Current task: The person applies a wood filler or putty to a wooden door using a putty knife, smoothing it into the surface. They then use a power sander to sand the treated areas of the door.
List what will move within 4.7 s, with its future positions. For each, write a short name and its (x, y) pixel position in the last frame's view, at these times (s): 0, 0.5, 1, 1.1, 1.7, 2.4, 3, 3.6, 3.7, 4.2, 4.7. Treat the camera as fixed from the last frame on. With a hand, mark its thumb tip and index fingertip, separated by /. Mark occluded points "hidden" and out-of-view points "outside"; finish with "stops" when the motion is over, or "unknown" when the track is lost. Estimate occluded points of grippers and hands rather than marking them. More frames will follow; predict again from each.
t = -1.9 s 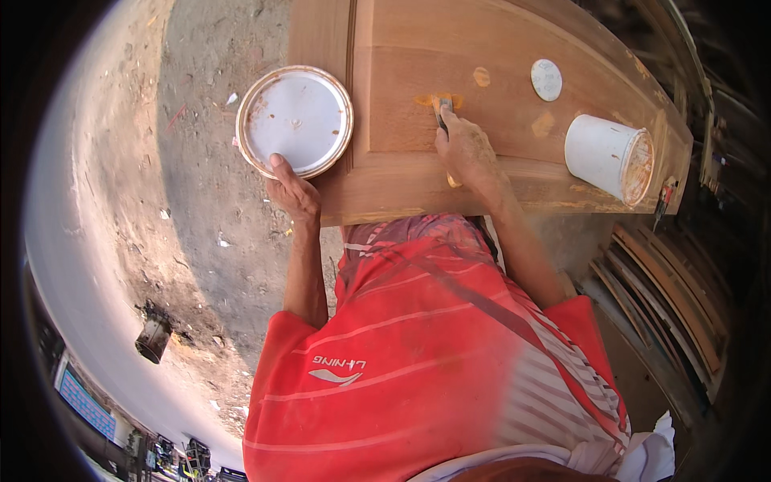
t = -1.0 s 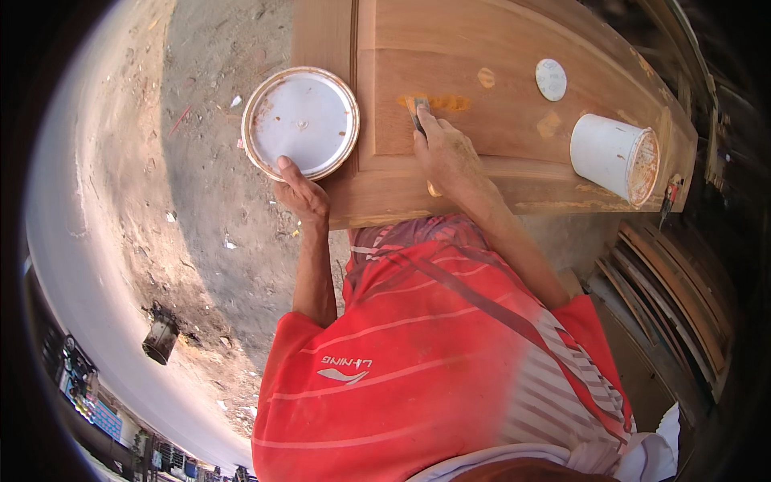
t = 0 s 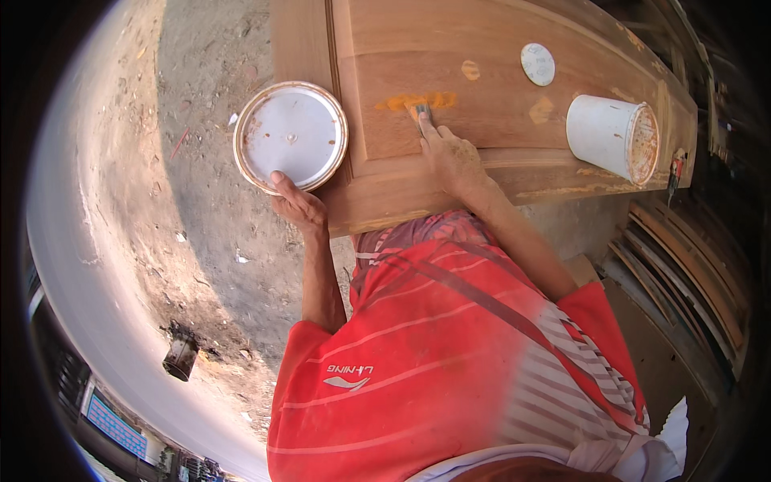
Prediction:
putty knife with wooden handle: (429, 133) (453, 137) (445, 135) (436, 138) (397, 132) (388, 139) (392, 129) (408, 102) (435, 99) (384, 105) (460, 94)
right hand: (423, 146)/(425, 119) (449, 137)/(452, 114) (441, 137)/(442, 116) (430, 137)/(430, 115) (394, 143)/(393, 116) (384, 147)/(380, 120) (395, 138)/(386, 113) (433, 109)/(413, 104) (459, 104)/(441, 101) (406, 108)/(399, 109) (474, 94)/(462, 95)

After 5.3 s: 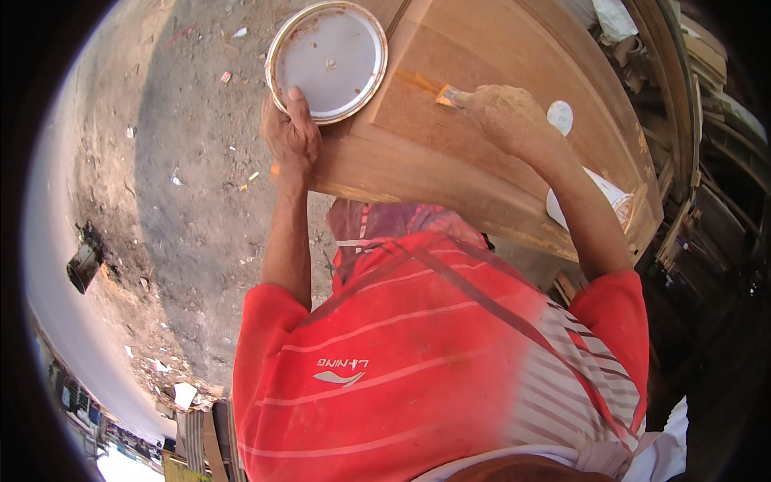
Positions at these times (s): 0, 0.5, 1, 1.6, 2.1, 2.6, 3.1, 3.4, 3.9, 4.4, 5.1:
putty knife with wooden handle: (469, 102) (509, 123) (502, 114) (512, 126) (510, 145) (451, 137) (453, 135) (444, 130) (433, 133) (421, 123) (421, 116)
round white plastic bucket lid: (328, 64) (328, 63) (328, 63) (330, 63) (321, 62) (311, 59) (317, 61) (321, 60) stops
left hand: (297, 88)/(301, 92) (295, 87)/(302, 91) (295, 88)/(300, 96) (298, 87)/(302, 93) (288, 86)/(290, 88) (282, 81)/(273, 73) (281, 82)/(277, 72) (280, 83)/(280, 75) (289, 84)/(289, 78) stops
right hand: (485, 110)/(476, 108) (517, 126)/(504, 120) (513, 118)/(498, 112) (522, 130)/(515, 130) (509, 154)/(505, 136) (451, 141)/(462, 118) (454, 135)/(462, 119) (446, 129)/(456, 114) (432, 129)/(444, 110) (419, 123)/(428, 101) (411, 126)/(425, 102)

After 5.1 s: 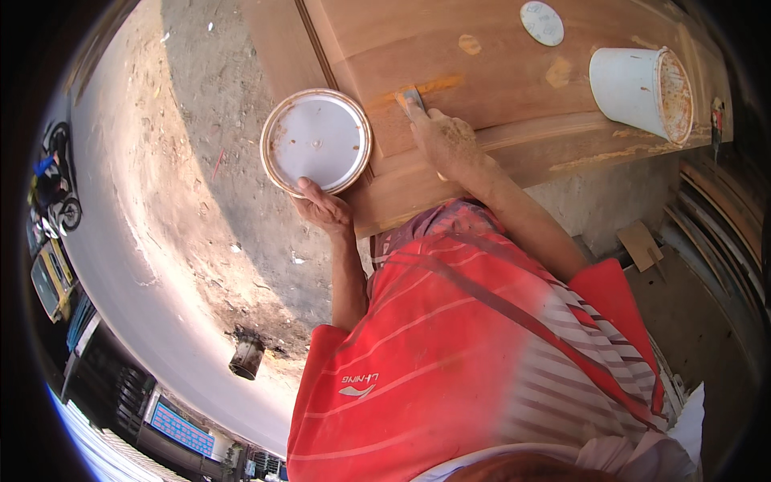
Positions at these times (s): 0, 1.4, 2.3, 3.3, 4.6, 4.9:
putty knife with wooden handle: (420, 119) (457, 127) (404, 130) (598, 132) (696, 171) (682, 132)
round white plastic bucket lid: (316, 143) (314, 142) (314, 146) (333, 138) (636, 160) (630, 163)
left hand: (302, 180)/(301, 169) (298, 181)/(296, 170) (295, 186)/(296, 171) (312, 188)/(310, 172) (642, 134)/(654, 101) (632, 136)/(639, 97)
right hand: (419, 134)/(415, 106) (451, 125)/(449, 105) (399, 138)/(395, 113) (598, 146)/(599, 119) (694, 181)/(689, 167) (690, 146)/(687, 139)

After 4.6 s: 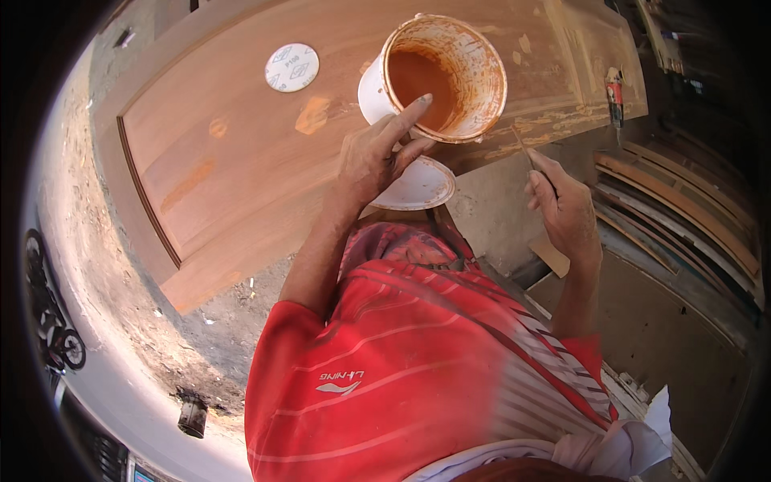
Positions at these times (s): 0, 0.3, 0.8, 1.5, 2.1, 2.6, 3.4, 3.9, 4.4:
putty knife with wooden handle: (535, 165) (497, 120) (495, 149) (511, 142) (523, 115) (523, 111) (504, 83) (488, 7) (499, 24)
round white plastic bucket lid: (413, 184) (407, 191) (383, 219) (425, 80) (426, 81) (427, 80) (430, 80) (450, 81) (445, 79)
left hand: (426, 146)/(424, 97) (416, 154)/(404, 102) (343, 221)/(325, 182) (450, 128)/(460, 116) (464, 129)/(471, 119) (471, 135)/(476, 125) (481, 130)/(479, 119) (482, 125)/(483, 107) (449, 48)/(426, 1)
right hand: (531, 181)/(524, 163) (516, 134)/(509, 126) (499, 148)/(495, 160) (515, 148)/(511, 135) (529, 124)/(523, 109) (531, 119)/(522, 108) (505, 90)/(498, 94) (487, 29)/(494, 15) (494, 34)/(487, 28)

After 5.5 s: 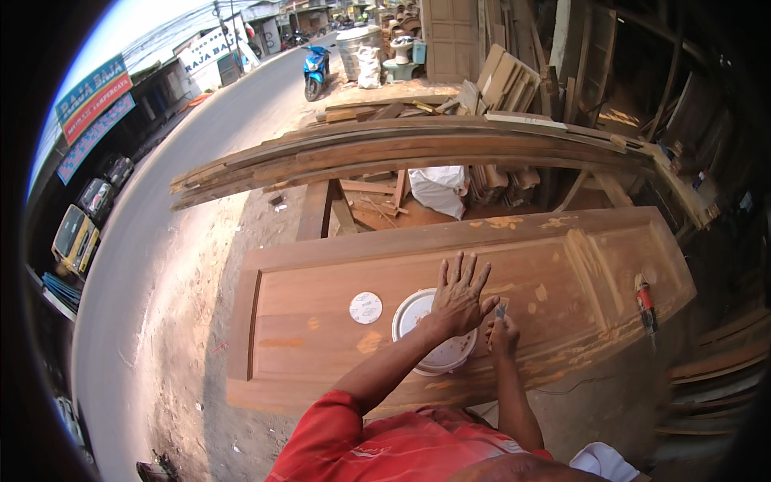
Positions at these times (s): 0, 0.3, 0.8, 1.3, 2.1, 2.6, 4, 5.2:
putty knife with wooden handle: (500, 316) (508, 334) (502, 331) (470, 349) (537, 331) (527, 325) (489, 338) (442, 312)
round sanding disc, white back and maroon face: (365, 307) (365, 307) (365, 307) (365, 307) (365, 307) (365, 307) (369, 308) (430, 339)
left hand: (497, 294)/(488, 259) (499, 286)/(484, 251) (475, 273)/(455, 246) (445, 254)/(427, 236) (442, 288)/(429, 277) (477, 323)/(454, 276) (380, 318)/(369, 303) (417, 322)/(407, 309)
right hand: (499, 320)/(493, 322) (501, 337)/(497, 336) (498, 335)/(494, 330) (485, 362)/(483, 338) (520, 359)/(526, 347) (530, 342)/(534, 335) (492, 361)/(499, 357) (468, 326)/(475, 309)

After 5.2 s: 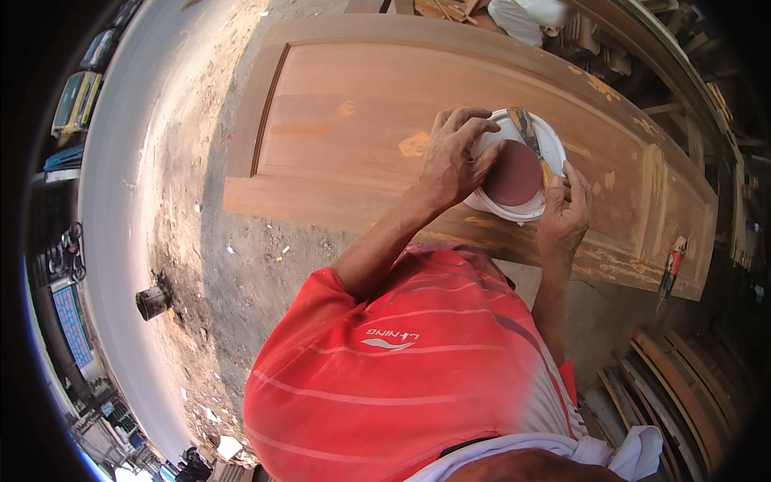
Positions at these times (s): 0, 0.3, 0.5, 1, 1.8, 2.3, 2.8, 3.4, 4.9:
putty knife with wooden handle: (534, 146) (539, 157) (539, 157) (539, 157) (550, 160) (616, 331) (531, 378) (485, 364) hidden
round white plastic bucket lid: (517, 164) (517, 164) (517, 164) (517, 164) (531, 175) (590, 319) (515, 370) (478, 359) hidden
white plastic bucket of wood filler: (514, 167) (514, 167) (514, 167) (521, 167) (533, 205) (597, 356) (518, 382) (482, 365) hidden
round sanding disc, white back and maroon face: (510, 172) (512, 176) (509, 177) (497, 174) (526, 189) (583, 334) (513, 374) (480, 357) hidden
left hand: (500, 143)/(493, 123) (508, 157)/(487, 116) (505, 156)/(484, 116) (499, 152)/(480, 114) (491, 145)/(483, 119) (548, 244)/(555, 222) (381, 251)/(377, 246) (365, 324)/(352, 313) (533, 290)/(521, 280)
right hand: (555, 178)/(567, 162) (583, 178)/(560, 168) (584, 178)/(566, 167) (574, 171)/(575, 162) (570, 174)/(555, 159) (628, 356)/(630, 336) (532, 387)/(529, 383) (487, 363)/(479, 361) (650, 304)/(658, 304)

